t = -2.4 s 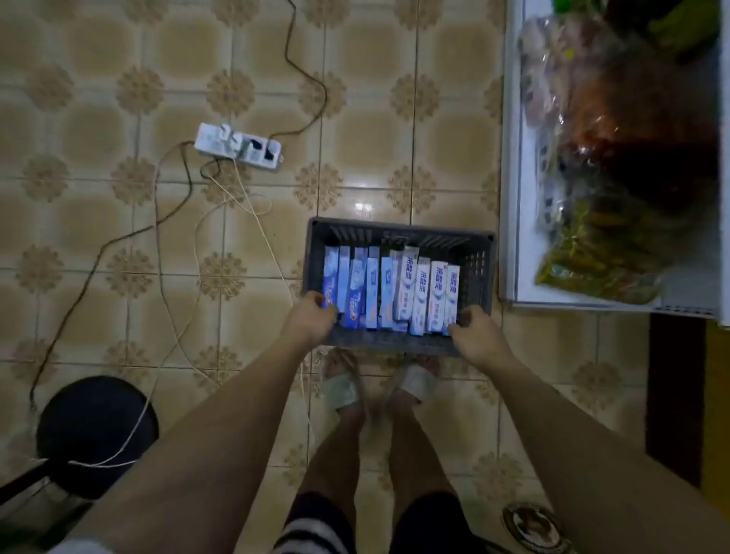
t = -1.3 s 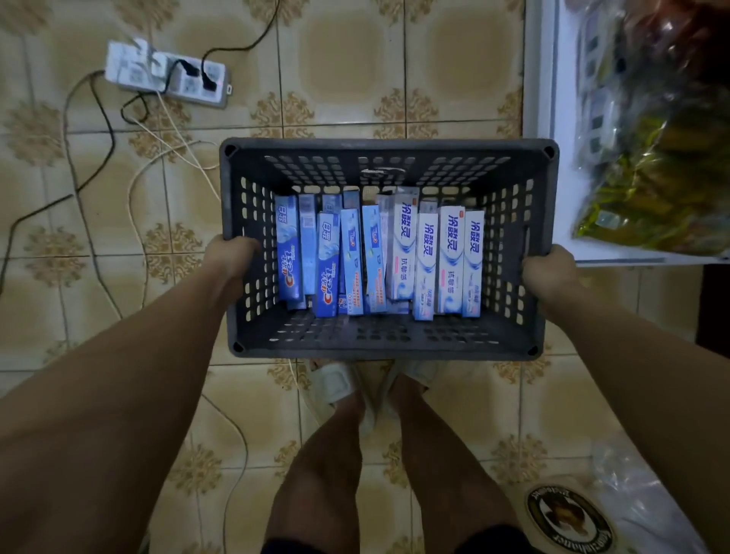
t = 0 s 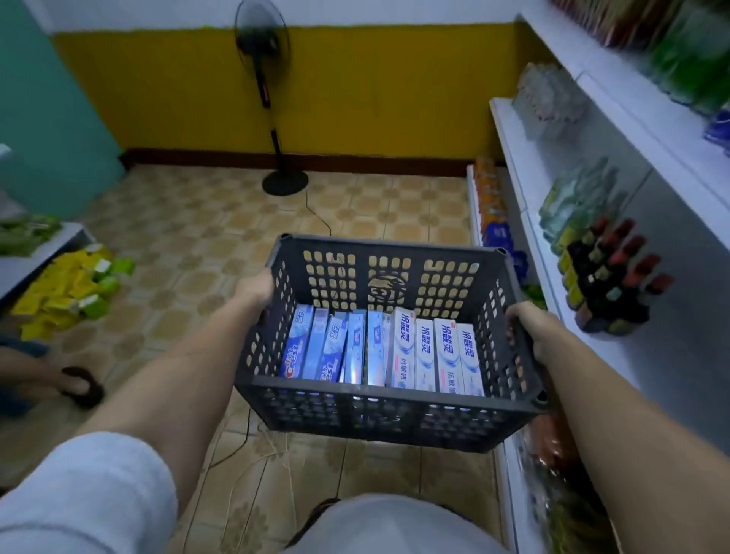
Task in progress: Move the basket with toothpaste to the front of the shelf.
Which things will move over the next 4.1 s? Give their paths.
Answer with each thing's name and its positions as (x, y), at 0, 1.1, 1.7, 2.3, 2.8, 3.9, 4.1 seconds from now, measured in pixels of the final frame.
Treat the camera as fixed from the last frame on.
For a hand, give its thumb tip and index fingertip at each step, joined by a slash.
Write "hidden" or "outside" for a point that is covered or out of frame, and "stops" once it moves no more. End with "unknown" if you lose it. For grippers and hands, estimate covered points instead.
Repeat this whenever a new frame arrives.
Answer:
dark gray plastic basket: (390, 340) (397, 106) (402, 63) (392, 30) (425, 19) (459, 132) (458, 140)
left hand: (269, 267)/(278, 296) (342, 126)/(345, 139) (353, 98)/(355, 108) (370, 73)/(368, 82) (412, 86)/(407, 91) (451, 171)/(451, 172) (448, 176)/(448, 177)
right hand: (507, 323)/(506, 325) (468, 145)/(471, 156) (454, 103)/(458, 112) (444, 90)/(445, 98) (456, 113)/(456, 119) (449, 202)/(448, 205) (448, 207)/(448, 211)

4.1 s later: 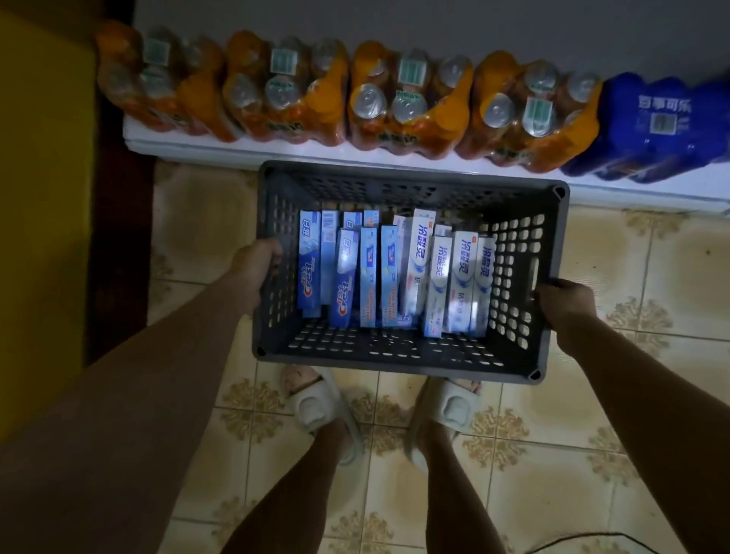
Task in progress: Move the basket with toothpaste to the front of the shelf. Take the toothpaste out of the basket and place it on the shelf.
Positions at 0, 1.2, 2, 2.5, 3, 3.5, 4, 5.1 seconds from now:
dark gray plastic basket: (408, 272) (427, 380) (427, 380) (427, 380) (427, 380) (427, 380) (427, 380) hidden
blue Crest toothpaste box: (368, 276) (368, 274) (359, 297) hidden hidden hidden hidden hidden
blue Crest toothpaste box: (390, 276) (388, 275) (402, 286) hidden hidden hidden hidden hidden
left hand: (285, 256)/(290, 258) (378, 292)/(361, 287) (385, 319)/(360, 298) unknown
right hand: (539, 291)/(533, 285) (385, 288)/(398, 280) (395, 288)/(411, 284) unknown

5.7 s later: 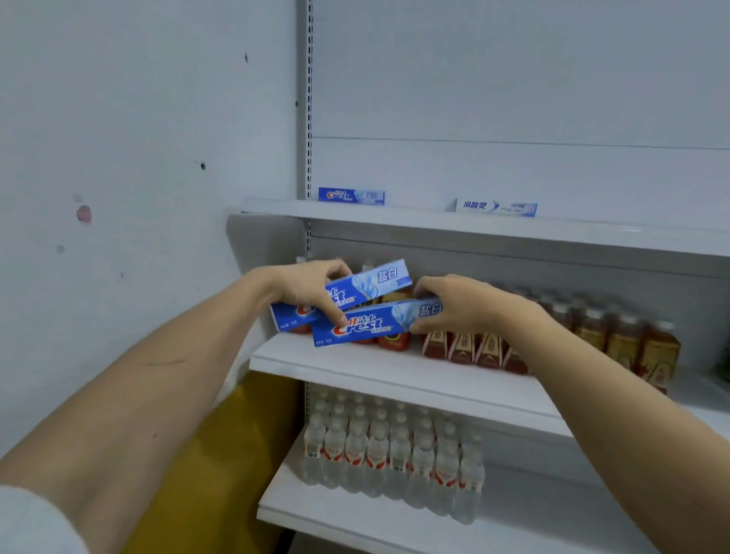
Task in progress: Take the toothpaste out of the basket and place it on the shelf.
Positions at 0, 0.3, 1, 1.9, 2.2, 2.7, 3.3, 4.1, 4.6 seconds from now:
blue Crest toothpaste box: (340, 295) (354, 213) (348, 177) (342, 191) stops
blue Crest toothpaste box: (379, 321) (408, 249) (445, 189) (420, 190) (418, 199) stops
left hand: (347, 325)/(350, 289) (368, 214)/(353, 208) (355, 179)/(348, 172) (342, 197)/(345, 191) (343, 200)/(346, 193) (344, 200)/(347, 194) (365, 176)/(361, 171) (405, 143)/(394, 153) (422, 153)/(431, 168)
right hand: (411, 325)/(413, 300) (438, 251)/(438, 234) (467, 192)/(465, 183) (431, 193)/(429, 186) (430, 202)/(428, 195) (433, 203)/(428, 198) (412, 181)/(417, 175) (454, 141)/(447, 161) (484, 162)/(451, 176)

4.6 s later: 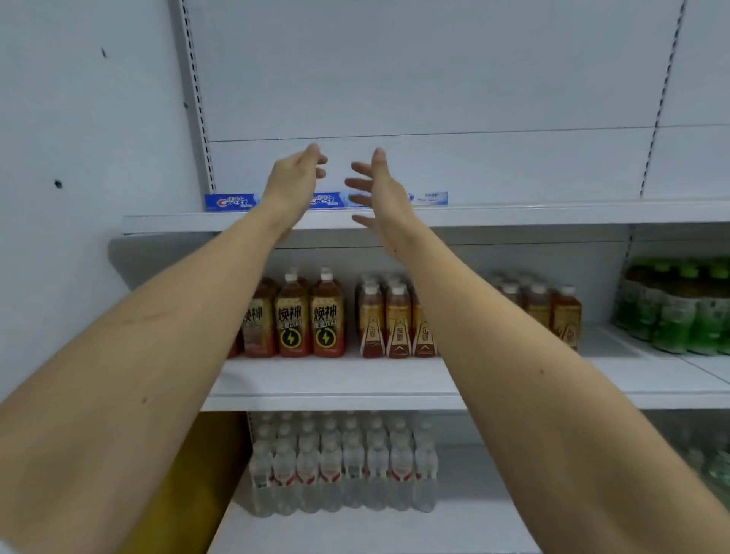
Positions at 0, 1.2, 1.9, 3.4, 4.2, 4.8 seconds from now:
left hand: (315, 147)/(330, 163) (370, 527)/(367, 535) outside outside outside outside
right hand: (379, 153)/(352, 170) (416, 541)/(410, 551) outside outside outside outside

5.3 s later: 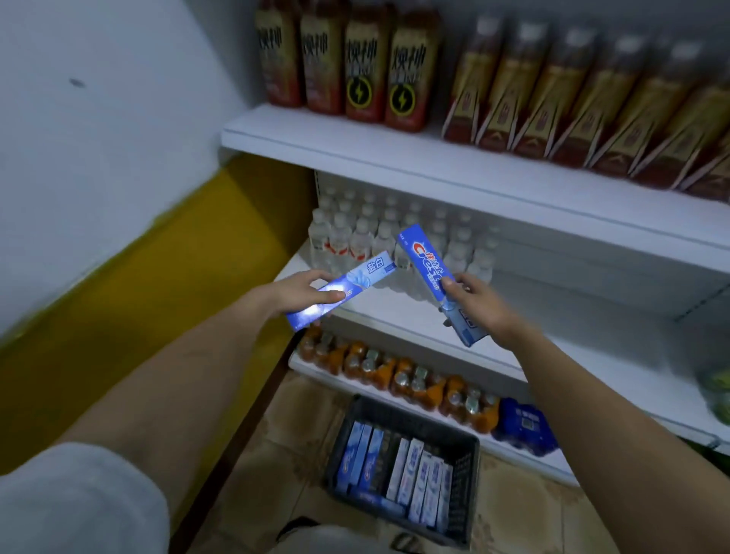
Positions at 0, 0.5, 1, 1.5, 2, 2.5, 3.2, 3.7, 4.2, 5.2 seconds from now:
blue Crest toothpaste box: (341, 290) (293, 220) (260, 59) outside outside outside outside stops
blue Crest toothpaste box: (441, 284) (408, 198) (431, 7) outside outside outside outside outside stops
left hand: (343, 291)/(335, 282) (289, 225)/(293, 208) (253, 57)/(264, 39) outside outside outside outside outside outside outside
right hand: (442, 278)/(442, 286) (406, 195)/(414, 193) outside outside outside outside outside outside outside outside

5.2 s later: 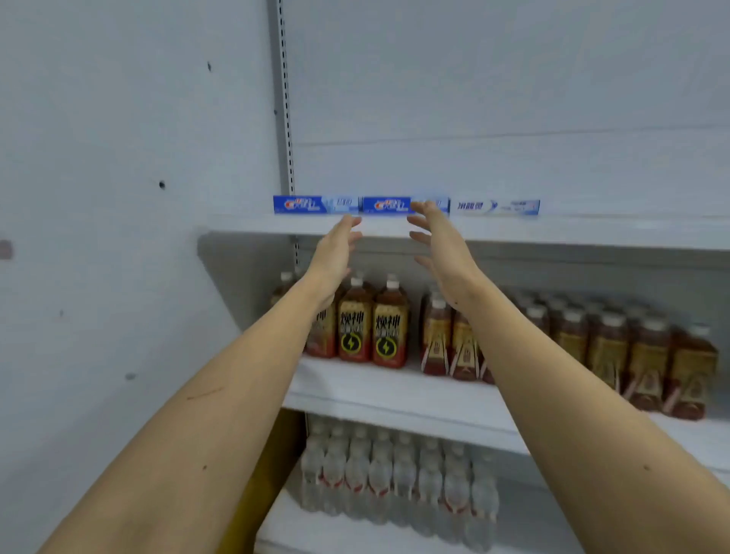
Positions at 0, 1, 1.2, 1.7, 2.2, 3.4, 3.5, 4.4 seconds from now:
left hand: (347, 223)/(362, 227) outside outside outside outside outside outside outside
right hand: (425, 212)/(408, 212) outside outside outside outside outside outside outside

